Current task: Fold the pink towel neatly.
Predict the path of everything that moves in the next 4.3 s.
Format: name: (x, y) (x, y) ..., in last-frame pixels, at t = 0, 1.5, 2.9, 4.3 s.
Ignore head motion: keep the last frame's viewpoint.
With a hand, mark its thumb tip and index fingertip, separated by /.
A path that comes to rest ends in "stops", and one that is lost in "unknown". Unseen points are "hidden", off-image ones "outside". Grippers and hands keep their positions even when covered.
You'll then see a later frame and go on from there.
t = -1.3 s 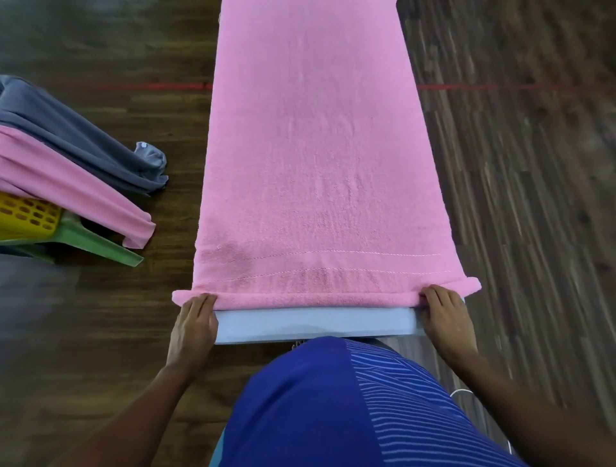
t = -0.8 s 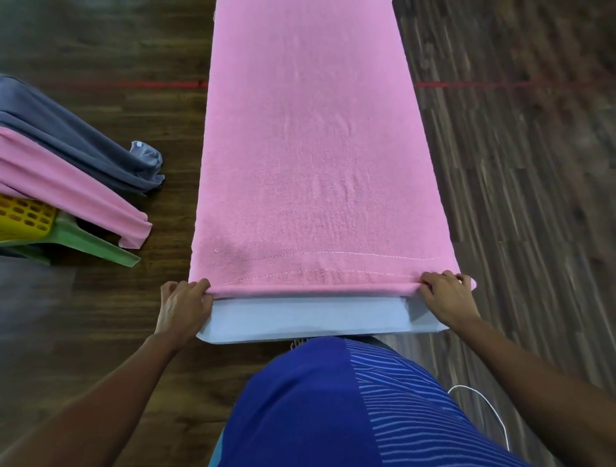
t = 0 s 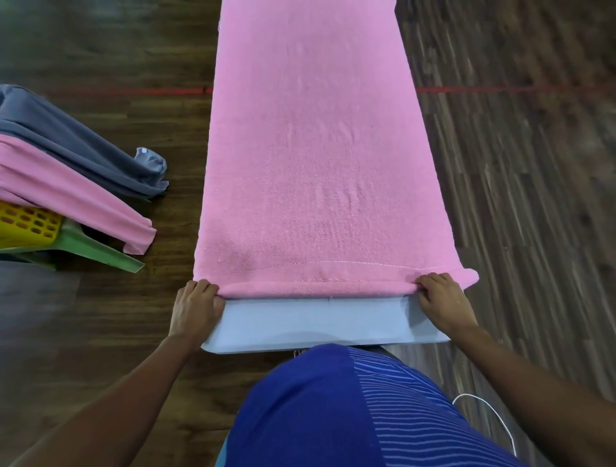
left hand: (213, 300)/(212, 302) (208, 293)/(212, 285) (215, 293)/(219, 284) (219, 274)/(220, 270)
right hand: (425, 292)/(418, 285) (420, 281)/(418, 280) (420, 283)/(414, 279) (418, 271)/(417, 267)

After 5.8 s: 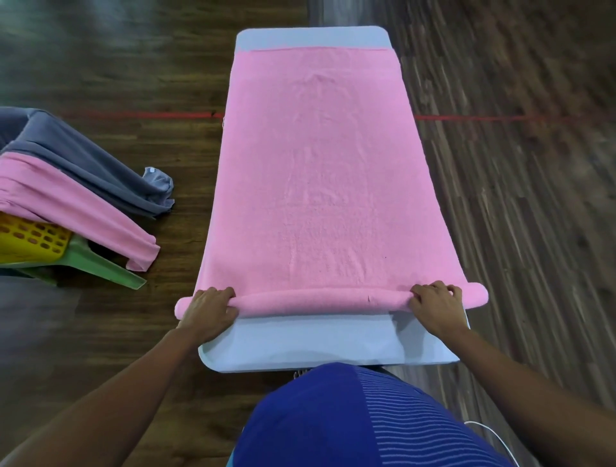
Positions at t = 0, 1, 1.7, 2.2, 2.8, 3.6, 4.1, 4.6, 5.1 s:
pink towel: (324, 193) (323, 198) (323, 195) (324, 197) (323, 203) (323, 213) (322, 213) (326, 222) (324, 217)
left hand: (232, 303)/(231, 301) (229, 291)/(231, 298) (231, 301)/(234, 286) (232, 285)/(229, 280) (239, 290)/(236, 295) (244, 293)/(241, 293) (236, 309)/(238, 282) (241, 285)/(235, 281) (241, 295)/(242, 279)
right hand: (418, 295)/(416, 298) (415, 298)/(414, 290) (415, 297)/(407, 283) (428, 301)/(420, 289) (410, 287)/(411, 288) (404, 292)/(406, 289) (410, 315)/(405, 285) (410, 286)/(413, 278) (408, 293)/(403, 275)

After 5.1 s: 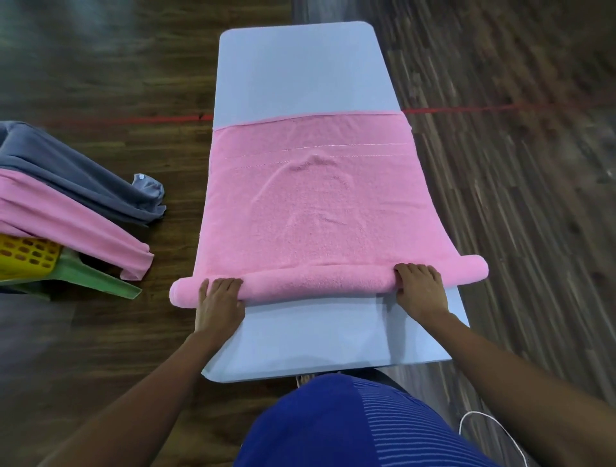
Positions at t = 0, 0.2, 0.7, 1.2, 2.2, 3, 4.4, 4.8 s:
pink towel: (318, 220) (320, 232) (321, 224) (321, 236) (322, 238) (321, 247) (318, 260) (317, 257)
left hand: (237, 303)/(237, 287) (242, 294)/(239, 293) (238, 305)/(237, 280) (233, 290)/(233, 278) (238, 297)/(238, 270) (243, 288)/(242, 264) (239, 299)/(239, 272) (243, 266)/(233, 253)
right hand: (405, 292)/(400, 275) (400, 290)/(397, 283) (406, 298)/(398, 270) (403, 274)/(403, 275) (401, 290)/(395, 259) (394, 281)/(390, 255) (387, 288)/(386, 258) (379, 253)/(384, 235)

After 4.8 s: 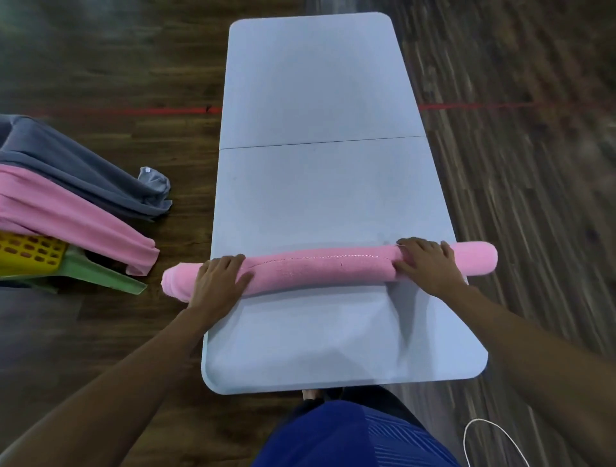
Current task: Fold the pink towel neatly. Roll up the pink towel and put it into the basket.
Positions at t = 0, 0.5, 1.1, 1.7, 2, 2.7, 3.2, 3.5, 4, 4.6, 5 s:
pink towel: (327, 268) (327, 218) (337, 263) (327, 266) (250, 286) outside outside outside outside (13, 261) outside
left hand: (250, 276)/(240, 261) (283, 249)/(265, 250) (331, 303)/(324, 294) (263, 314)/(244, 292) (178, 341)/(155, 324) outside outside outside outside outside outside
right hand: (393, 265)/(398, 245) (377, 243)/(396, 240) (315, 267)/(376, 246) (314, 280)/(347, 240) (230, 289)/(250, 260) outside outside outside outside outside outside

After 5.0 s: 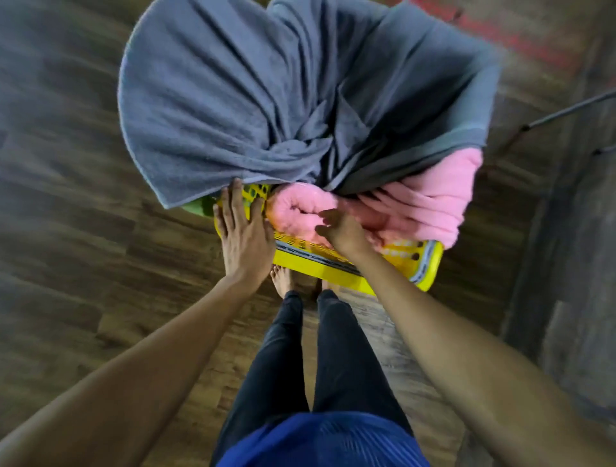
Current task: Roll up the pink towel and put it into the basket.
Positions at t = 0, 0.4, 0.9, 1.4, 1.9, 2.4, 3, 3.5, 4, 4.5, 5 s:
pink towel: (308, 217) (353, 228) stops
pink towel: (433, 200) (433, 200) (448, 192) (457, 191) (447, 193) (447, 196) (448, 197) (470, 207) (496, 220) (505, 235) (516, 242)
left hand: (263, 225)/(259, 201) (364, 274)/(368, 261) (434, 233)/(439, 216) (454, 218)/(451, 217) (442, 218)/(447, 207) (445, 198)/(446, 197) (444, 256)/(448, 240) (478, 221)/(485, 223) (517, 230)/(522, 221) (531, 232)/(534, 227) (561, 195)/(557, 199)
right hand: (318, 228)/(321, 216) (444, 279)/(435, 272) (460, 231)/(459, 222) (468, 224)/(468, 224) (462, 216)/(466, 196) (455, 242)/(457, 227) (459, 248)/(459, 244) (503, 222)/(490, 223) (535, 234)/(527, 228) (570, 226)/(575, 221) (604, 196)/(603, 192)

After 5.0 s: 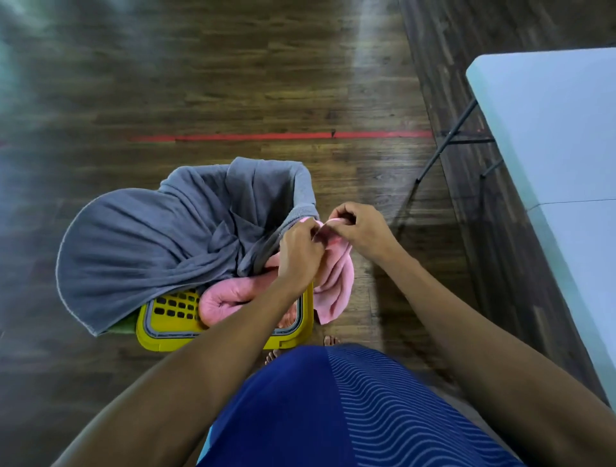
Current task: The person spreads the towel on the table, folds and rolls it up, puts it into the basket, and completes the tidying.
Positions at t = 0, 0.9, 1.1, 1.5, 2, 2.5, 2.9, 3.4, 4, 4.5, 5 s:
pink towel: (330, 268) (340, 253) (336, 250) (324, 244) (334, 227) (328, 226) (333, 211) (326, 214) (342, 217) (355, 204) (344, 207)
left hand: (319, 231)/(323, 234) (313, 230)/(315, 232) (306, 194)/(313, 199) (355, 175)/(350, 177) (288, 155)/(300, 152) (359, 110)/(364, 118) (333, 109)/(342, 108) (392, 82)/(389, 97) (376, 86)/(381, 102) (349, 127)/(350, 143) (374, 97)/(376, 115)
right hand: (331, 224)/(331, 222) (374, 204)/(381, 209) (369, 217)/(376, 222) (349, 180)/(360, 189) (398, 158)/(407, 175) (355, 136)/(355, 135) (394, 98)/(395, 118) (414, 65)/(400, 64) (384, 83)/(384, 104) (468, 27)/(456, 48) (384, 87)/(380, 102)

